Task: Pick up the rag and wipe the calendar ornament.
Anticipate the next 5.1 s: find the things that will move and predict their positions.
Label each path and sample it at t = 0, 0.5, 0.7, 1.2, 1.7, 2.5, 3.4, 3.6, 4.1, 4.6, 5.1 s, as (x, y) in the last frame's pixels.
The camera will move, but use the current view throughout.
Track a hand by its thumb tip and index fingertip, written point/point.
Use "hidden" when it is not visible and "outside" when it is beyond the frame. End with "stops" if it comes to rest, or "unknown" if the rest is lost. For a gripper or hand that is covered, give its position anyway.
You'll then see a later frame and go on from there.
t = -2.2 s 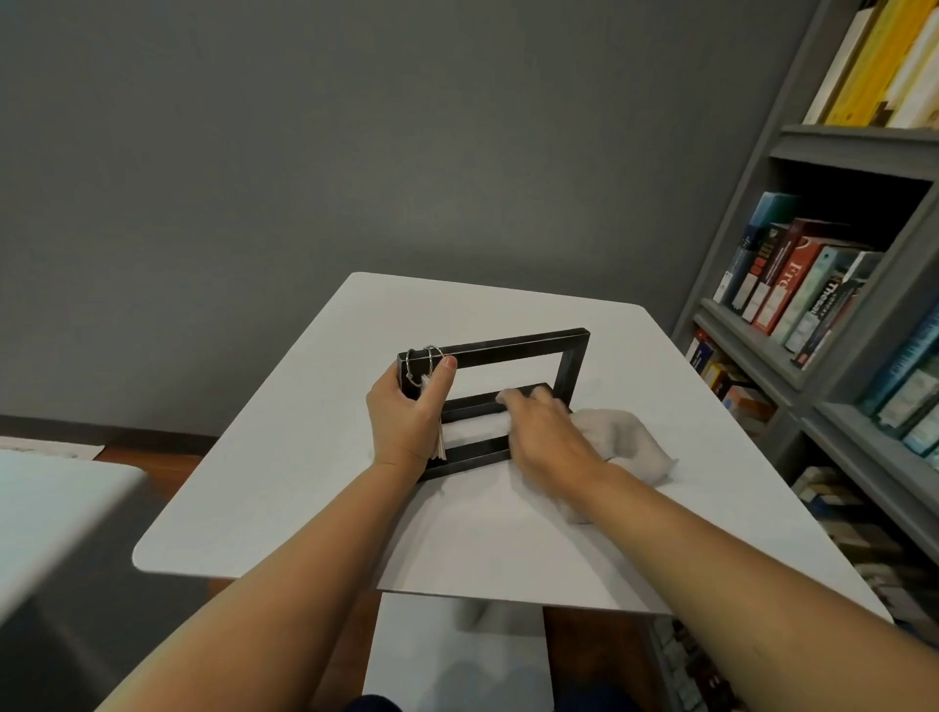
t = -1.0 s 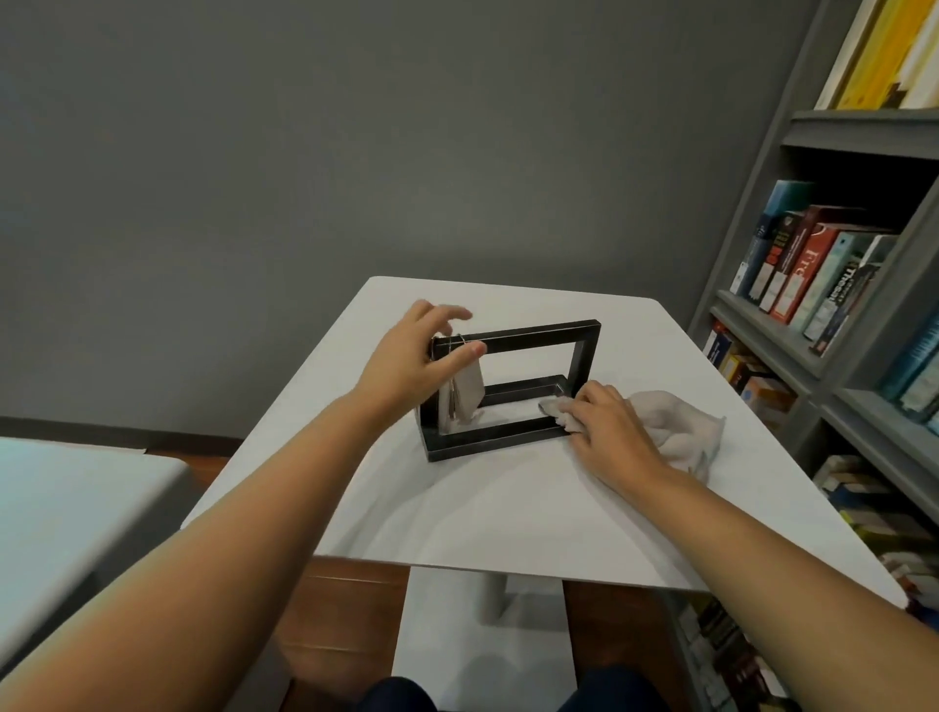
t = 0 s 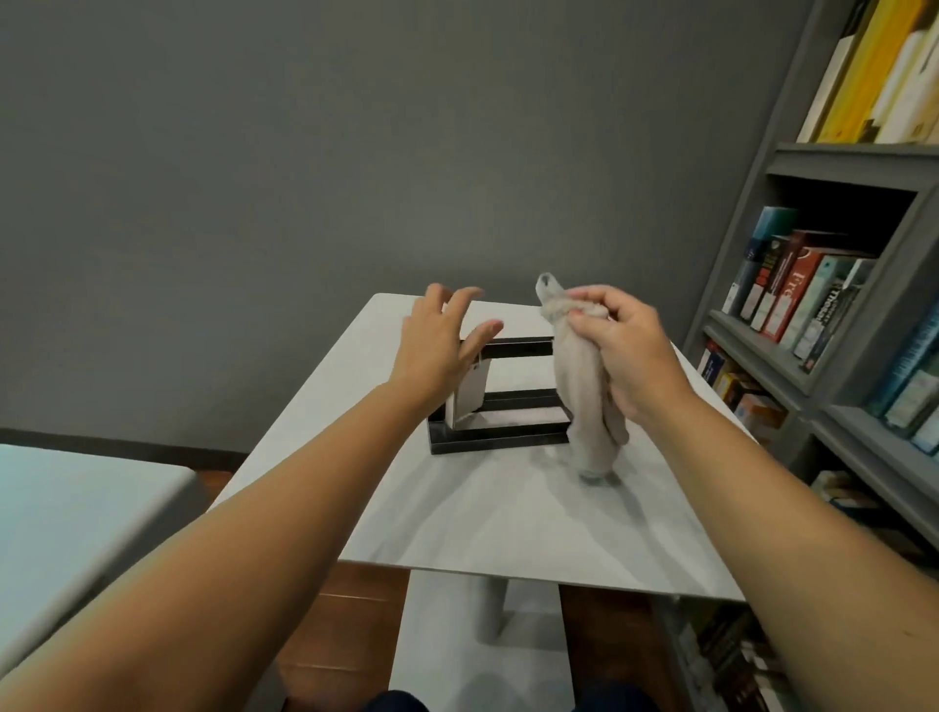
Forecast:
light grey rag: (585, 382) (445, 380) (461, 396) (404, 451) (310, 450) (318, 417) (381, 444) (363, 448) (388, 450) (386, 449) (349, 463)
left hand: (496, 315)/(480, 291) (489, 289)/(497, 290) (474, 370)/(478, 369) (528, 448)/(521, 415) (438, 426)/(444, 420) (421, 381)/(414, 389) (432, 407)/(410, 396) (403, 402)/(390, 400) (443, 415)/(421, 395) (425, 411)/(413, 421) (396, 394)/(358, 388)
right hand: (568, 317)/(555, 302) (515, 256)/(497, 270) (518, 324)/(505, 319) (513, 332)/(501, 337) (519, 332)/(507, 344) (518, 332)/(509, 353) (518, 336)/(522, 364) (517, 337)/(516, 364) (516, 336)/(522, 365) (516, 337)/(516, 365) (518, 337)/(512, 360)

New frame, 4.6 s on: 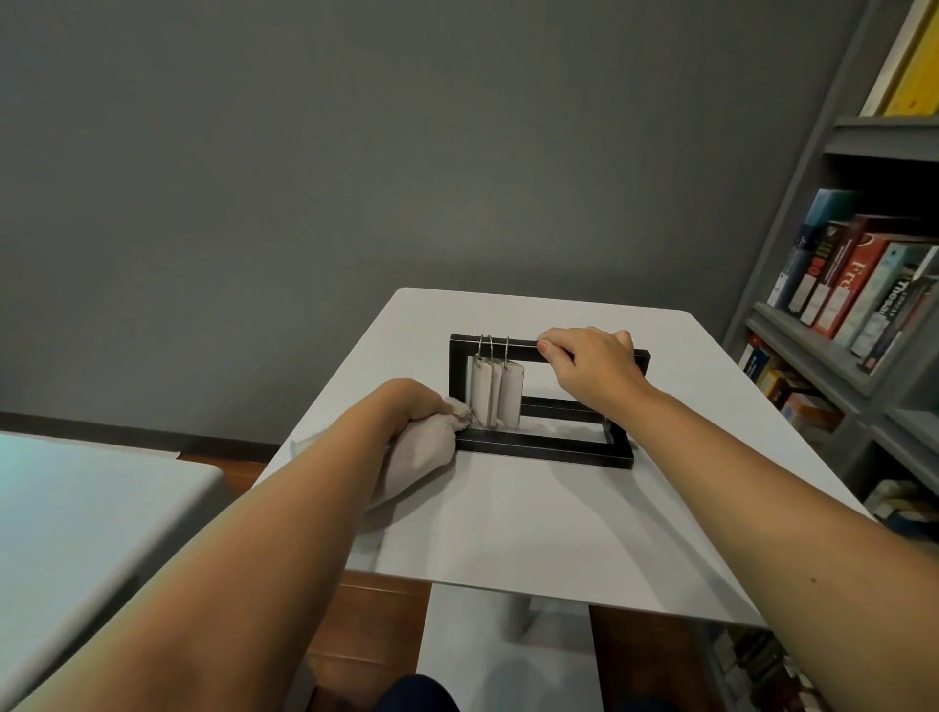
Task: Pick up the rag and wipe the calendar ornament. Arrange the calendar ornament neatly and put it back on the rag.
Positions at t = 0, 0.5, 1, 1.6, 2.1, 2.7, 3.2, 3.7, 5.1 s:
black-framed flip calendar: (544, 401) (546, 401) (545, 399) (580, 401) (598, 419) (583, 399) (577, 396) stops
light grey rag: (411, 455) (371, 469) (369, 437) (401, 448) stops
left hand: (451, 413)/(438, 422) (421, 395)/(382, 389) (429, 407)/(421, 376) (479, 346)/(477, 326) (626, 376)/(590, 382) (533, 341)/(542, 336) (524, 333)/(532, 328) (602, 346)/(596, 317) (549, 345)/(552, 334)
right hand: (548, 336)/(548, 367) (550, 336)/(544, 360) (548, 335)/(541, 355) (569, 336)/(565, 332) (610, 345)/(580, 336) (620, 330)/(605, 341) (612, 358)/(607, 342) (602, 362)/(588, 331) (578, 360)/(564, 334)

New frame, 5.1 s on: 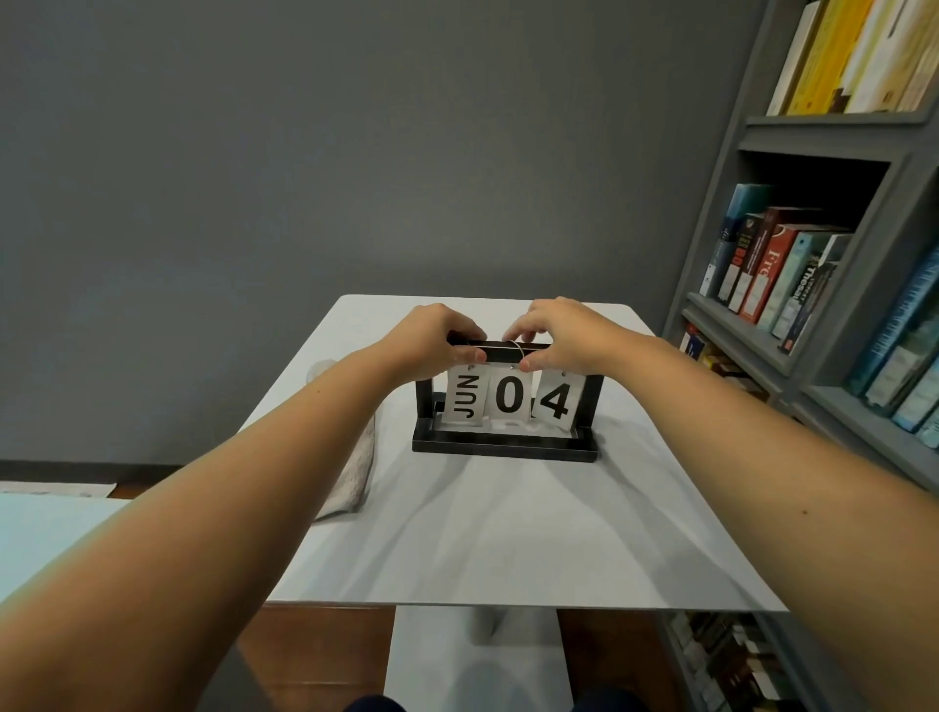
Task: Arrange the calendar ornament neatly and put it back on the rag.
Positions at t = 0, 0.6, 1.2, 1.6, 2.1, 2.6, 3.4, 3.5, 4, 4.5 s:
black-framed flip calendar: (506, 399) (505, 398) (505, 399) (505, 398) (504, 398) (509, 371) (514, 319) stops
left hand: (483, 348)/(487, 337) (514, 345)/(519, 325) (519, 345)/(515, 330) (528, 345)/(520, 328) (438, 380)/(448, 339) (433, 336)/(435, 328) (450, 281)/(455, 274) (450, 281)/(455, 273) (448, 285)/(444, 262) (417, 353)/(398, 335)
right hand: (512, 361)/(498, 336) (559, 362)/(544, 337) (560, 367)/(539, 343) (560, 365)/(540, 336) (594, 368)/(570, 346) (591, 333)/(575, 328) (582, 282)/(566, 279) (581, 283)/(565, 279) (573, 287)/(562, 275) (496, 303)/(490, 302)

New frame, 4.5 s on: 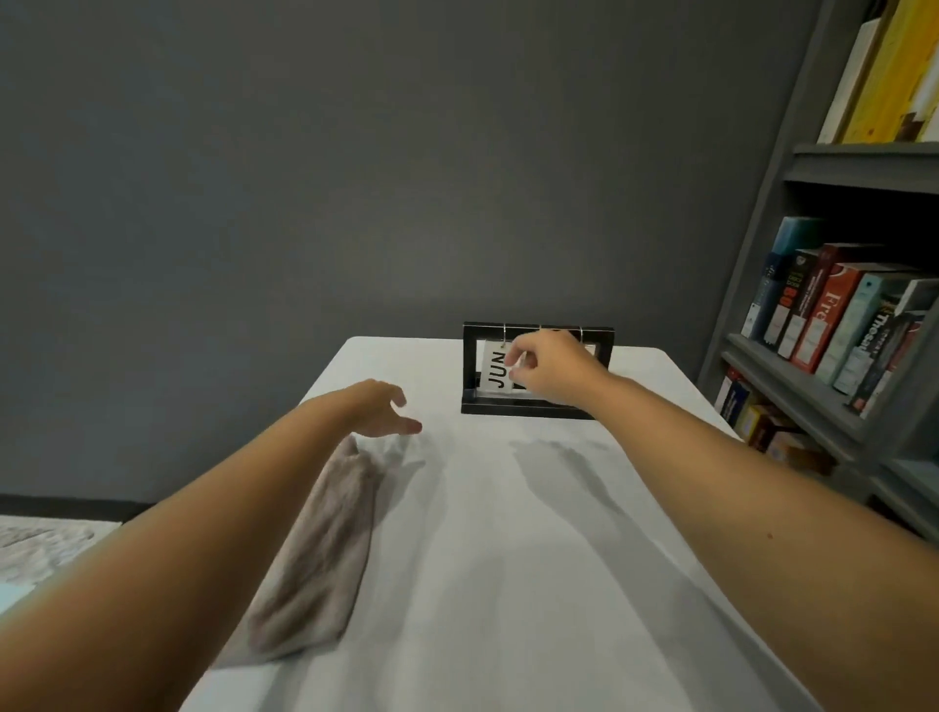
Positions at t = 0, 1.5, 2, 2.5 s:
light grey rag: (312, 555) outside outside outside
left hand: (422, 419)/(402, 394) outside outside outside
right hand: (513, 364)/(507, 361) outside outside outside/(49, 520)

